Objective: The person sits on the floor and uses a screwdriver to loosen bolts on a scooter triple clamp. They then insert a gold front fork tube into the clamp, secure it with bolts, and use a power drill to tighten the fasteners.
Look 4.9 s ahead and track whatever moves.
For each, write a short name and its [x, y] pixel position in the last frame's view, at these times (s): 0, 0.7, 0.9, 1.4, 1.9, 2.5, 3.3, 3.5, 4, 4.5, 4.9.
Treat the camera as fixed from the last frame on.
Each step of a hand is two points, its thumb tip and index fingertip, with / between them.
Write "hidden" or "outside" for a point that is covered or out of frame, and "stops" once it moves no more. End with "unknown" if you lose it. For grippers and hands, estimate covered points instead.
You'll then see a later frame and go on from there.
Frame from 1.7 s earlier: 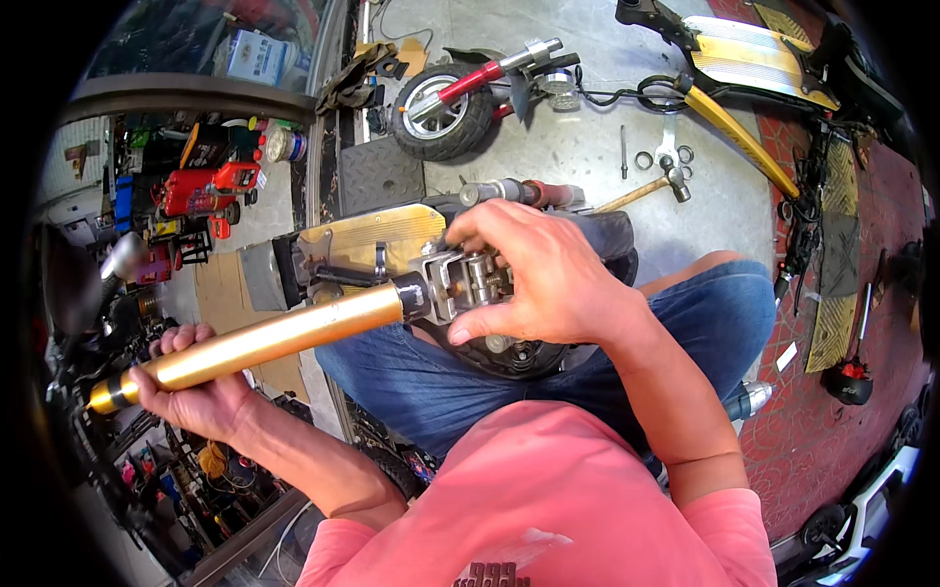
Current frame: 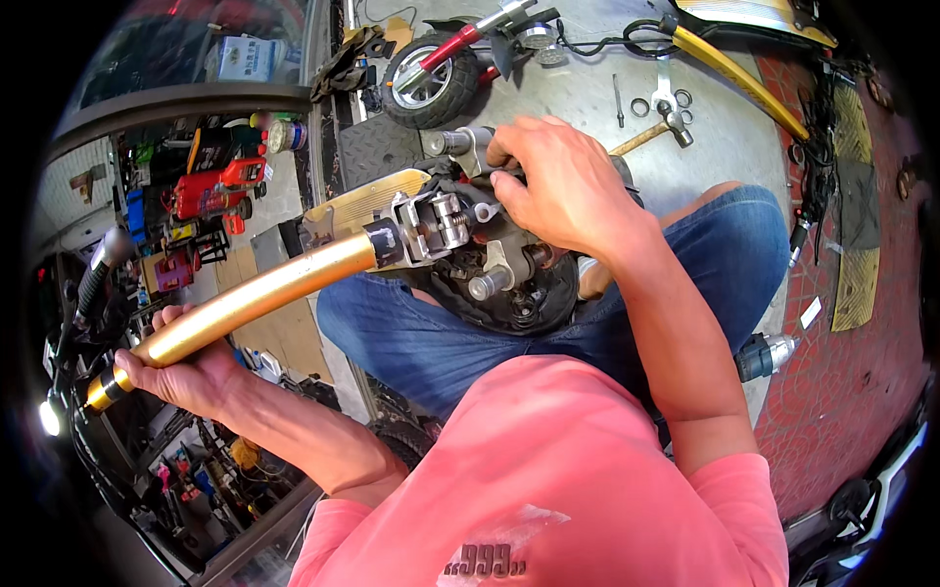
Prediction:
gold scooter steering tube with silver hinge clamp: [261, 296] [259, 299] [259, 299] [257, 302] [257, 302] [267, 304] [263, 303] [255, 302] [233, 296] stops
left hand: [118, 356]/[150, 334] [107, 365]/[136, 336] [104, 369]/[133, 340] [86, 387]/[116, 355] [76, 403]/[110, 359] [91, 398]/[116, 352] [87, 402]/[109, 356] [89, 398]/[110, 349] [83, 375]/[116, 324] [85, 372]/[111, 324] [87, 374]/[104, 323]
right hand: [509, 177]/[511, 161] [513, 179]/[513, 165] [513, 179]/[513, 165] [515, 183]/[518, 179] [514, 189]/[517, 183] [515, 186]/[517, 183] [529, 208]/[512, 190] [529, 210]/[518, 190] [462, 213]/[457, 193] [482, 255]/[485, 238] [470, 274]/[463, 255]

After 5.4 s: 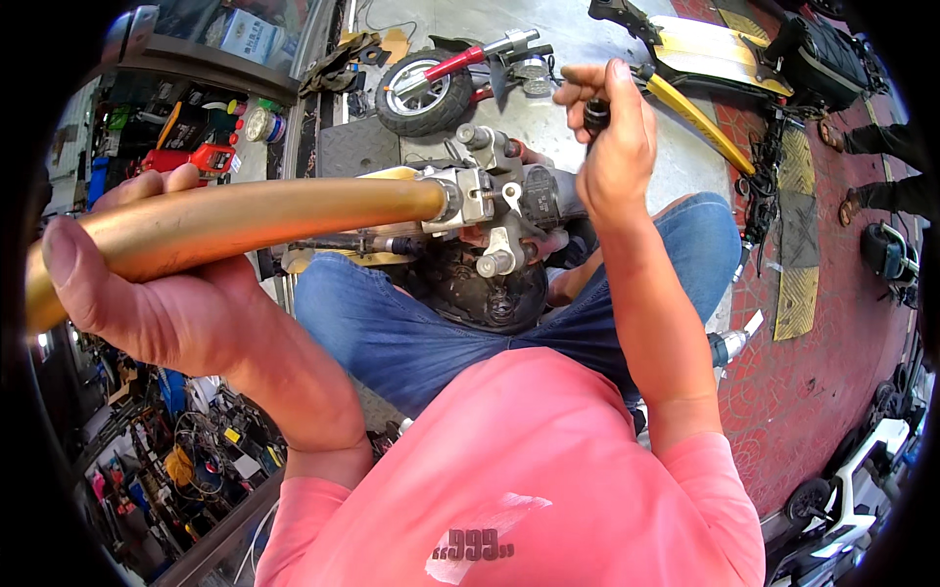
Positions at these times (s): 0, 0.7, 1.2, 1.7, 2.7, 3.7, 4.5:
gold scooter steering tube with silver hinge clamp: [261, 214] [256, 216] [244, 219] [235, 220] [226, 197] outside outside
left hand: [63, 251]/[111, 200] [64, 244]/[120, 194] [73, 226]/[113, 198] [74, 222]/[125, 185] [62, 253]/[91, 176] unknown
right hand: [599, 72]/[554, 82] [388, 92]/[389, 118] [472, 263]/[475, 202] [434, 145]/[450, 143] [576, 64]/[591, 75] [645, 77]/[647, 88] [591, 122]/[603, 120]

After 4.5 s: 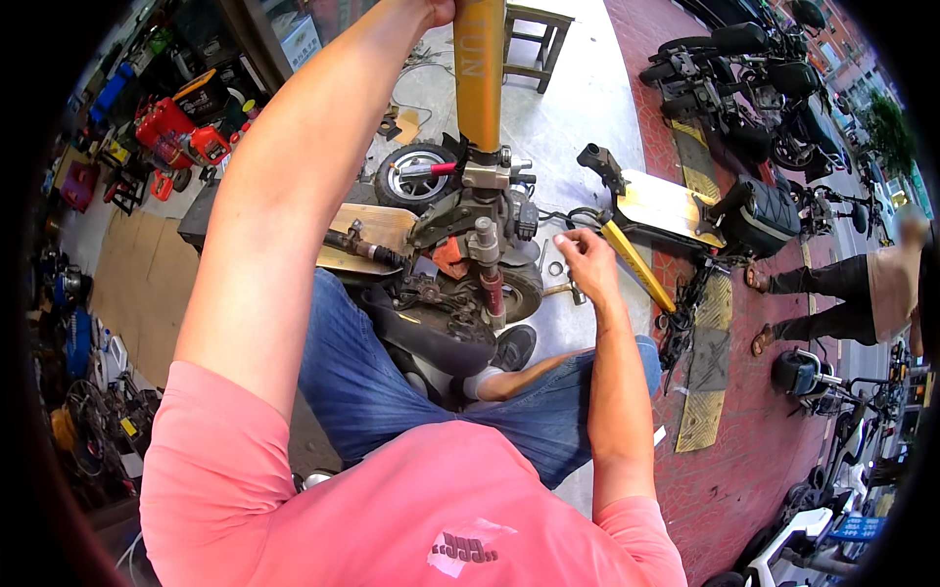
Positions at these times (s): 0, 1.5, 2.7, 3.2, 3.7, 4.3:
gold scooter steering tube with silver hinge clamp: [479, 62] [474, 89] hidden hidden hidden [480, 103]
right hand: [561, 241]/[568, 242] [574, 270]/[583, 269] [513, 302]/[541, 277] [508, 296]/[533, 275] [515, 297]/[545, 268] [646, 232]/[648, 247]

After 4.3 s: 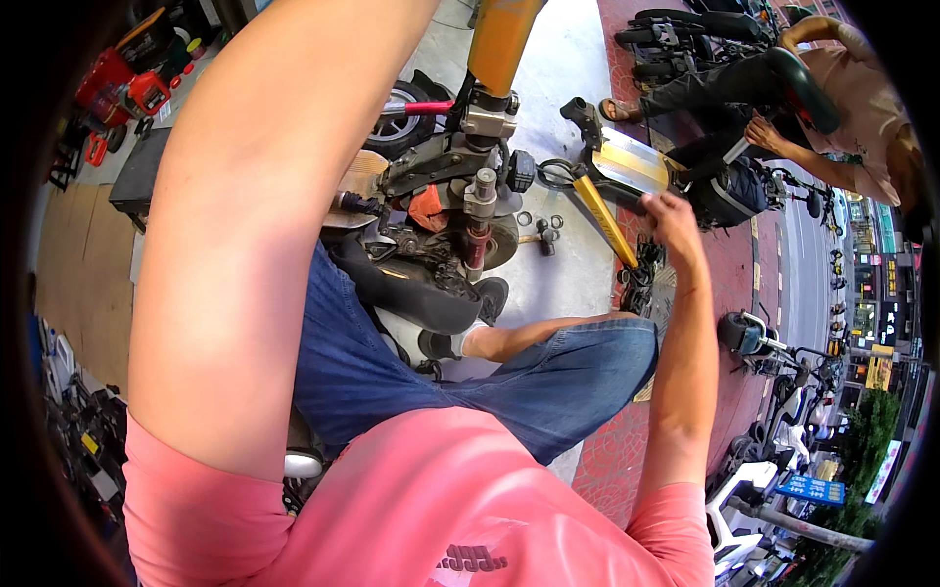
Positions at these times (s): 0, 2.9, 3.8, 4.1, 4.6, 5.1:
gold scooter steering tube with silver hinge clamp: [502, 38] outside [487, 16] [500, 29] [507, 25] [537, 34]
left hand: outside outside outside outside outside outside/[544, 0]
right hand: [640, 196]/[639, 210] [501, 366]/[511, 371] [518, 371]/[525, 375] [504, 372]/[509, 377] [502, 370]/[505, 375] [580, 316]/[578, 321]

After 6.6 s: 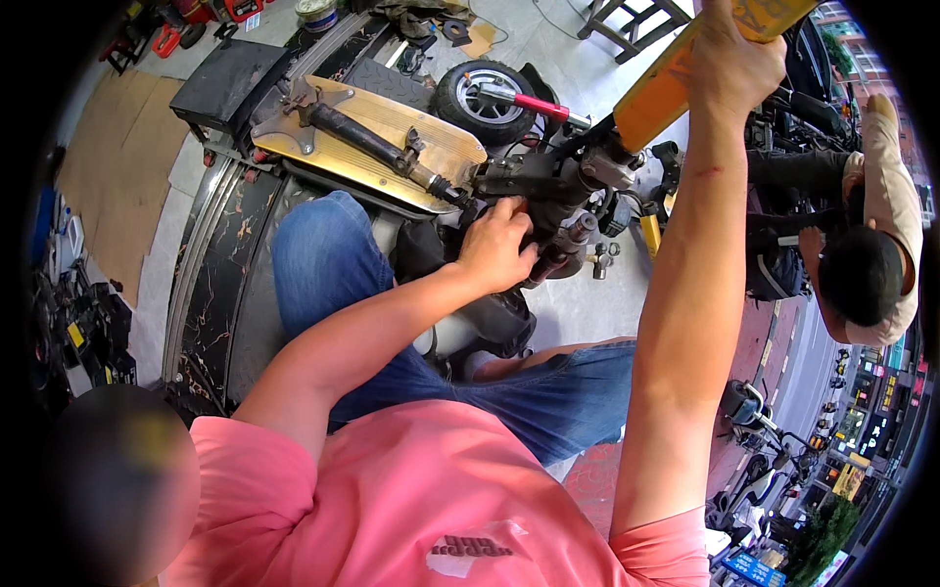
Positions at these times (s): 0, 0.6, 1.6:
gold scooter steering tube with silver hinge clamp: [668, 85] [659, 99] [653, 97]
left hand: [533, 245]/[526, 227] [523, 166]/[525, 158] [507, 133]/[511, 133]

